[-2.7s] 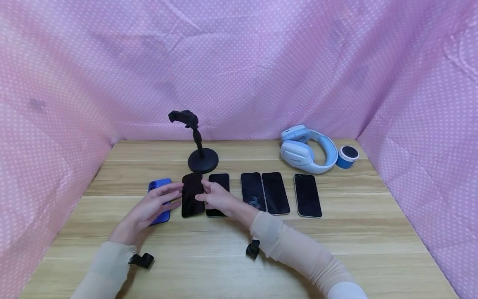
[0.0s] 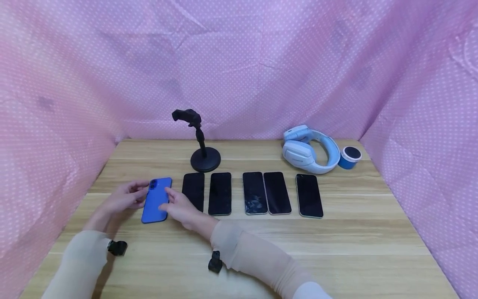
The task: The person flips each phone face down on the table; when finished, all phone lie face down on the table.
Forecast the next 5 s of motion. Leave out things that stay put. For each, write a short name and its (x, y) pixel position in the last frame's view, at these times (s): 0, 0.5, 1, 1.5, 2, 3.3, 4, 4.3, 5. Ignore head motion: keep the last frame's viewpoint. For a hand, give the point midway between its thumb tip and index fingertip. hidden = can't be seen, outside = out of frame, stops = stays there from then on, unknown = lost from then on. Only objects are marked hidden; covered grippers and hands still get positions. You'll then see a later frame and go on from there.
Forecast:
left hand: (143, 188) (144, 188) (143, 189) (144, 188) (145, 188) (142, 185) (142, 187) (142, 183) (152, 180)

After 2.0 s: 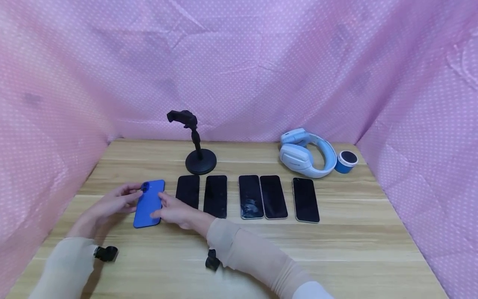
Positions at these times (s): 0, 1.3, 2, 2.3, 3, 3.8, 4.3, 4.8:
blue-backed smartphone: (149, 203) (149, 203) (148, 202) (149, 200) (154, 198) (157, 197) stops
left hand: (137, 190) (134, 188) (134, 189) (134, 185) (145, 183) (150, 188) stops

